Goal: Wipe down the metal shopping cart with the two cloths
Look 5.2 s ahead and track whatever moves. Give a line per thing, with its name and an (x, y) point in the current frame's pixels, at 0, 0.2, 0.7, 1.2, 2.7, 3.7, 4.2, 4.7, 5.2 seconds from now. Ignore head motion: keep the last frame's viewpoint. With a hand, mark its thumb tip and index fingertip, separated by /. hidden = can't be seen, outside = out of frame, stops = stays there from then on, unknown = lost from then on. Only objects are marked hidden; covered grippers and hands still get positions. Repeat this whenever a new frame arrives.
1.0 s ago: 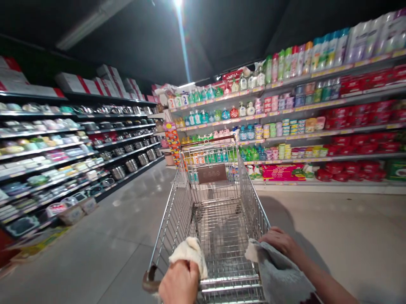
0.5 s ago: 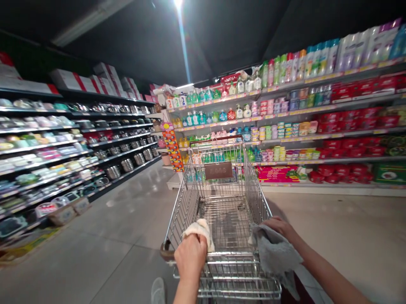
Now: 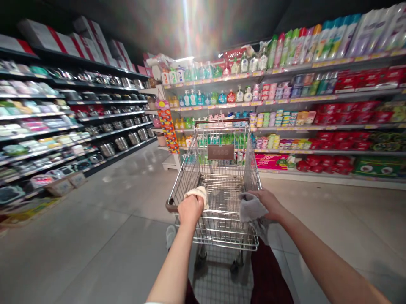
metal shopping cart: (218, 187) (220, 187) (222, 184) (228, 181) (236, 183) stops
cream spotted cloth: (198, 195) (201, 195) (206, 194) (215, 192) (191, 206) (183, 201) stops
gray cloth: (252, 209) (261, 217) (267, 214) (275, 213) (279, 214) (214, 213) (263, 226) (259, 225) (234, 224)
left hand: (198, 196)/(195, 202) (200, 194)/(198, 202) (206, 193)/(203, 201) (214, 192)/(212, 201) (220, 199)/(215, 205) (214, 201)/(212, 203) (222, 197)/(216, 206) stops
right hand: (250, 206)/(247, 204) (250, 202)/(250, 201) (254, 200)/(253, 200) (262, 199)/(261, 200) (270, 200)/(267, 198) (220, 214)/(217, 198) (275, 216)/(262, 210) (269, 219)/(258, 207) (245, 215)/(236, 208)

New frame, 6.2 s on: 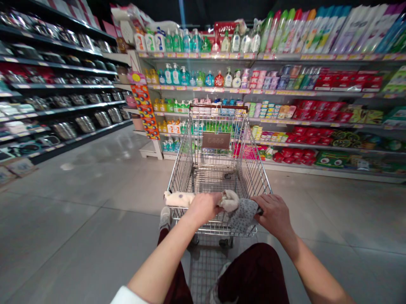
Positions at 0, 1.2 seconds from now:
gray cloth: (244, 216) (226, 213)
right hand: (258, 209)/(251, 202) (229, 224)/(218, 219)

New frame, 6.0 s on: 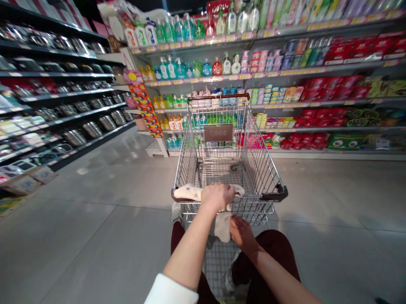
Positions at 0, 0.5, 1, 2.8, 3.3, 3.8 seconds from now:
gray cloth: (223, 225) (230, 229) (241, 228) hidden (272, 222) (269, 190)
right hand: (233, 226)/(228, 229) (243, 226)/(236, 224) (256, 227)/(247, 221) unknown

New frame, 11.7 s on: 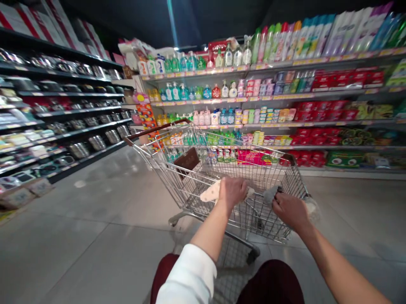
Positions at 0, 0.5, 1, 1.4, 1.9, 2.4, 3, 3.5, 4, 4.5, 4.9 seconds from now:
metal shopping cart: (219, 179) (209, 186) (205, 187) (205, 186) (207, 184) (209, 187) (214, 188) (213, 189) (213, 191) (213, 188) (212, 187)
cream spotted cloth: (214, 192) (179, 186) (162, 201) (198, 206) (220, 209) (221, 212) (221, 212) (221, 213) stops
gray cloth: (279, 199) (286, 193) (282, 190) (287, 193) (298, 201) (256, 223) (250, 234) (255, 236) (267, 236) (278, 237) (290, 225)
left hand: (247, 183)/(241, 188) (176, 175)/(173, 183) (167, 181)/(161, 192) (218, 188)/(210, 196) (237, 205)/(239, 207) (236, 213)/(239, 211) (236, 213)/(239, 213) (238, 218)/(241, 215) (238, 218)/(241, 214) (236, 219)/(237, 216) (236, 222)/(238, 219)
right hand: (274, 198)/(277, 203) (283, 193)/(284, 196) (278, 189)/(279, 192) (283, 194)/(284, 196) (288, 205)/(286, 207) (252, 223)/(244, 218) (255, 233)/(248, 228) (265, 237)/(258, 233) (277, 237)/(268, 234) (287, 236)/(279, 230) (294, 231)/(289, 227)

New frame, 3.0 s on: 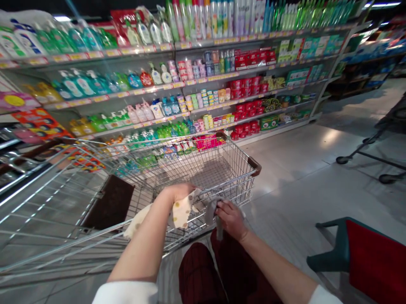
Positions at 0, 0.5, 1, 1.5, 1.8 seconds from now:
gray cloth: (214, 215) (219, 213) (229, 208) (236, 203) (242, 189)
left hand: (196, 204)/(199, 201) (198, 208)/(201, 203) (198, 208)/(202, 201) (197, 209)/(198, 206) (198, 212)/(200, 207)
right hand: (218, 211)/(211, 210) (227, 209)/(221, 210) (235, 204)/(229, 205) (242, 199)/(236, 197) (245, 192)/(242, 191)

